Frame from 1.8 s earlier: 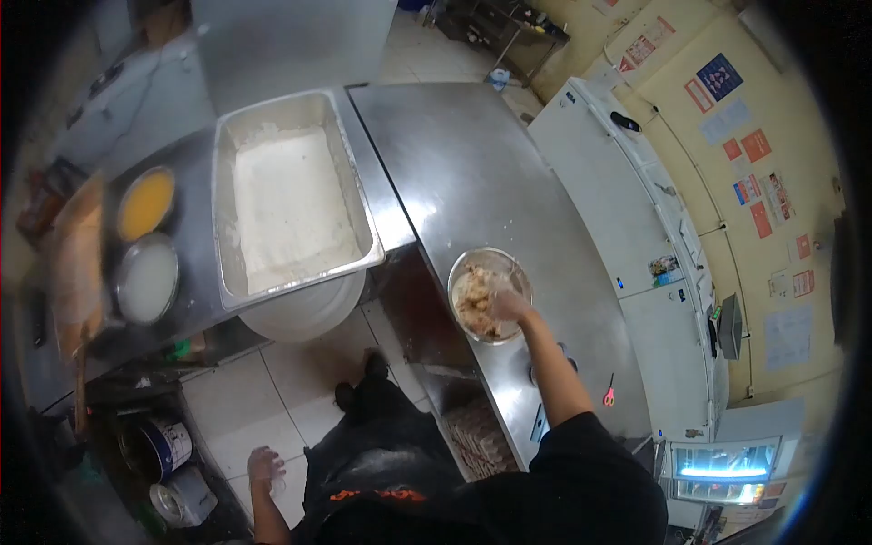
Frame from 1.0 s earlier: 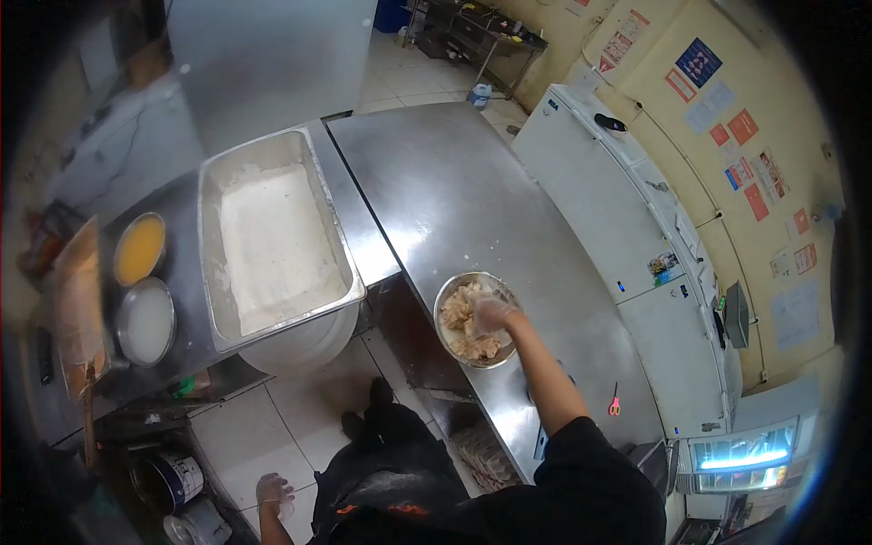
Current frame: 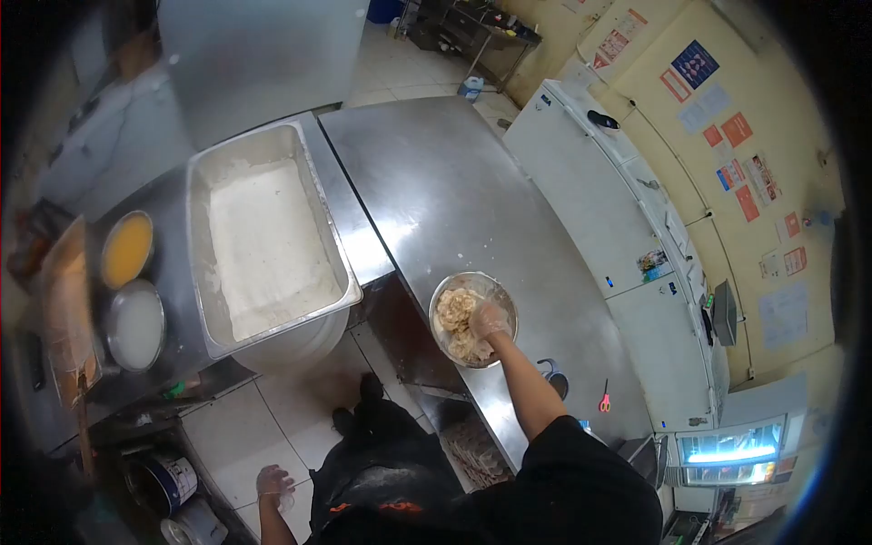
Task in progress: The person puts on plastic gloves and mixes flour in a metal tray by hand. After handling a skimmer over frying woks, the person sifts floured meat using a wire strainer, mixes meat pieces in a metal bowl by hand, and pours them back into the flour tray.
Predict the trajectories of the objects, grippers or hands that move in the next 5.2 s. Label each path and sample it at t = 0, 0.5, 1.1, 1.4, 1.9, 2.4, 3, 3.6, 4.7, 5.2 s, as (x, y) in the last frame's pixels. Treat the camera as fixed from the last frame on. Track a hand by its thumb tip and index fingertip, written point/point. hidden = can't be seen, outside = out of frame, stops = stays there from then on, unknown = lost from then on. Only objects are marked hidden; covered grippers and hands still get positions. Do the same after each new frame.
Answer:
left hand: (282, 471)/(277, 464) (271, 479)/(266, 472) (273, 471)/(269, 463) (277, 470)/(272, 461) (278, 464)/(272, 457) (283, 469)/(278, 463) (284, 470)/(279, 462) (286, 476)/(280, 472) (282, 442)/(277, 437) (286, 398)/(280, 390)
right hand: (474, 313)/(475, 311) (481, 324)/(480, 313) (463, 308)/(466, 304) (472, 320)/(474, 310) (480, 309)/(486, 303) (482, 310)/(486, 308) (465, 314)/(467, 306) (461, 318)/(464, 308) (481, 330)/(479, 320) (496, 304)/(493, 307)

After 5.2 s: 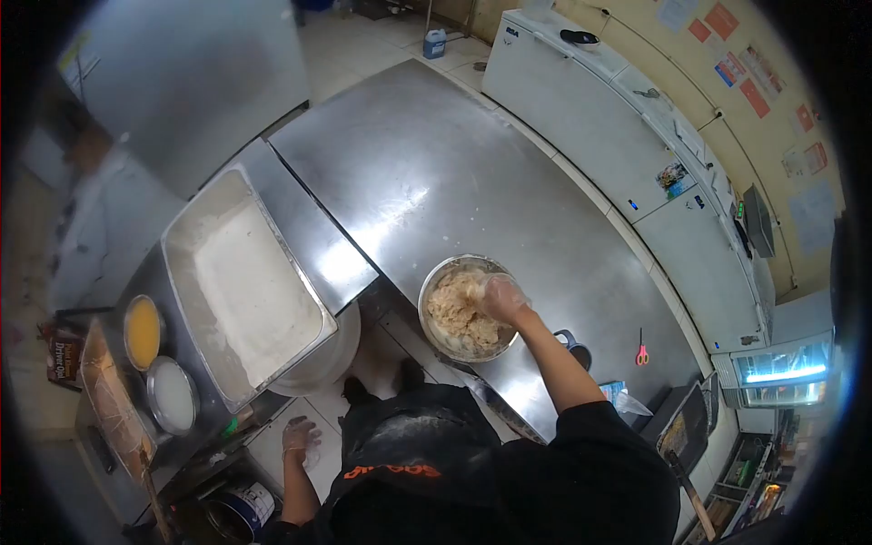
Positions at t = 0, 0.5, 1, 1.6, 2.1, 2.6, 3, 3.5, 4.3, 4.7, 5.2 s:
right hand: (486, 290)/(487, 291) (457, 303)/(460, 295) (450, 311)/(447, 302) (460, 318)/(463, 313) (473, 306)/(474, 300) (477, 292)/(481, 291) (479, 316)/(482, 305) (467, 307)/(468, 281) (447, 311)/(449, 297) (470, 298)/(471, 295) (468, 294)/(470, 293)

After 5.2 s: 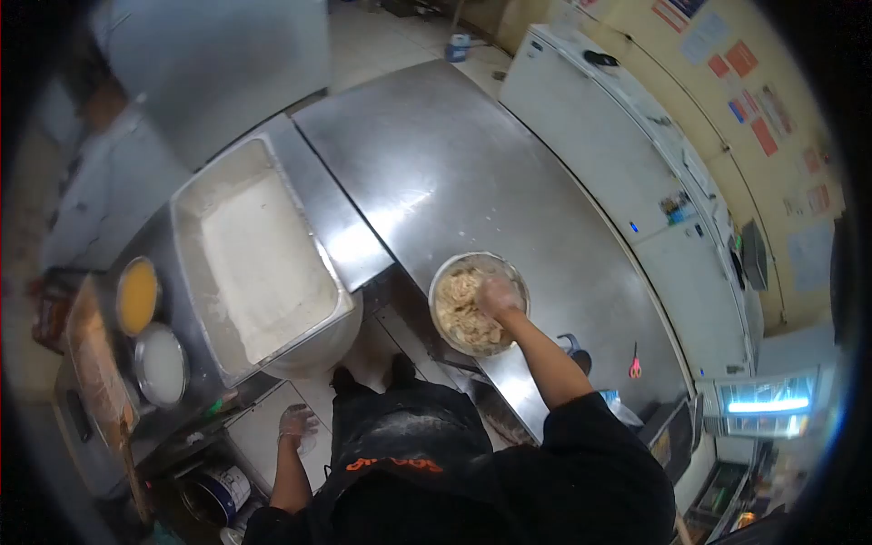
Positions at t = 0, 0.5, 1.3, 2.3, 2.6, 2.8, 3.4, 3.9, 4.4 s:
rectangular metal flour tray: (258, 260) (258, 260) (250, 225) (263, 262) stops
left hand: (305, 410)/(306, 404) (263, 351)/(280, 346) (279, 347)/(279, 343) (311, 343)/(322, 337) (322, 382)/(316, 375) (329, 403)/(322, 392) (345, 401)/(335, 389) (347, 407)/(338, 395) (344, 402)/(335, 386)
right hand: (481, 290)/(482, 289) (472, 317)/(480, 301) (481, 312)/(484, 287) (497, 323)/(487, 299) (466, 300)/(464, 281) (468, 296)/(475, 286) (474, 301)/(481, 292) (478, 324)/(484, 305) (489, 305)/(488, 285)

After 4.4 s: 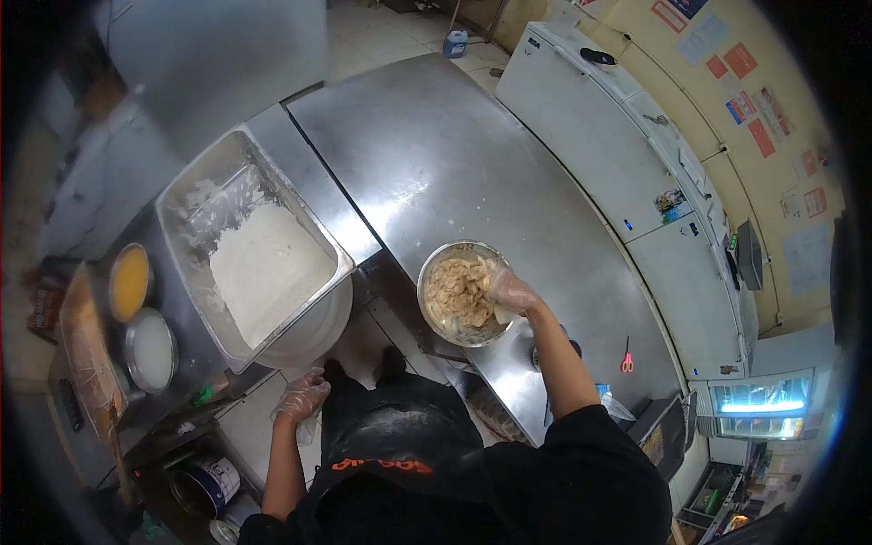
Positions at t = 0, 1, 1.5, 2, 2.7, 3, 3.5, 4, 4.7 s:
round steel mixing bowl: (467, 293) (467, 293) (467, 293) (465, 299) (448, 292) (393, 246) (207, 236) (211, 234) (186, 237)
heap of battered meat pieces: (459, 292) (456, 300) (456, 305) (454, 299) (435, 295) (364, 245) (207, 259) (226, 283) (228, 280)
left hand: (329, 388)/(320, 372) (337, 378)/(331, 362) (388, 355)/(381, 334) (443, 319)/(439, 314) (419, 332)/(421, 325) (356, 314)/(356, 298) (185, 290)/(158, 241) (184, 284)/(175, 239) (176, 297)/(148, 260)
right hand: (476, 291)/(476, 271) (476, 289)/(479, 282) (456, 282)/(457, 281) (456, 304)/(458, 294) (456, 299)/(455, 289) (390, 243)/(376, 205) (240, 250)/(211, 242) (231, 273)/(234, 268) (247, 265)/(250, 262)

